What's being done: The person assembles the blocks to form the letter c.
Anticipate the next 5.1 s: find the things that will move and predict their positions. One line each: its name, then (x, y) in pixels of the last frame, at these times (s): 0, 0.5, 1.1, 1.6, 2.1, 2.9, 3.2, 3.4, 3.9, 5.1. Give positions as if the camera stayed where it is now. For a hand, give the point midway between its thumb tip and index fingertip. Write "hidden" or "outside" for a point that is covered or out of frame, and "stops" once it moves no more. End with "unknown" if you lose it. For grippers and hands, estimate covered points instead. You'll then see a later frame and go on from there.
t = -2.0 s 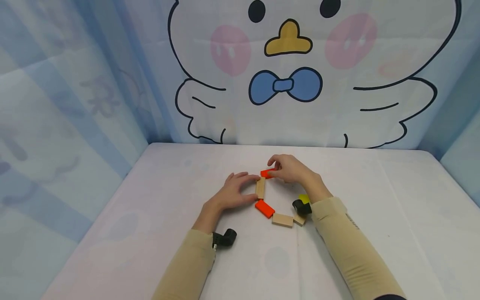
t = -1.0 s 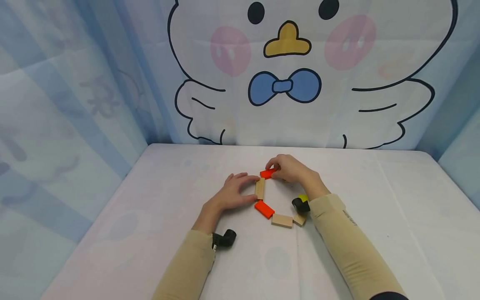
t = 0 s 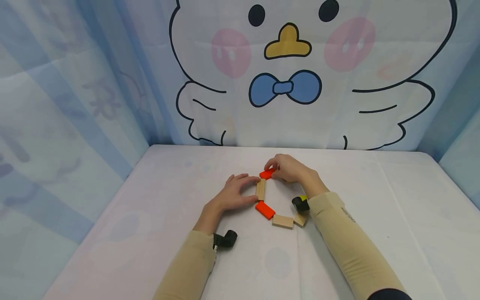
plain wooden block: hidden hidden (291, 179) (291, 179) (291, 179) (290, 177) (287, 175) (287, 173) (285, 171) (283, 171)
right hand: (270, 173) (270, 171) (278, 169) (286, 173) (291, 179) (290, 176) (288, 174) (287, 173) (286, 171) (283, 171)

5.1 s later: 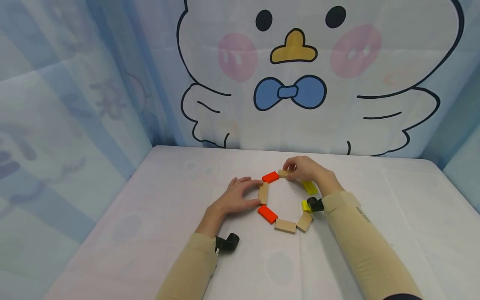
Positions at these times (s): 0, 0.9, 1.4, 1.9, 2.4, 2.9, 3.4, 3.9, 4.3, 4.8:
right hand: (286, 174) (286, 174) (289, 171) (298, 175) (304, 180) (305, 184) (306, 186) (304, 185) stops

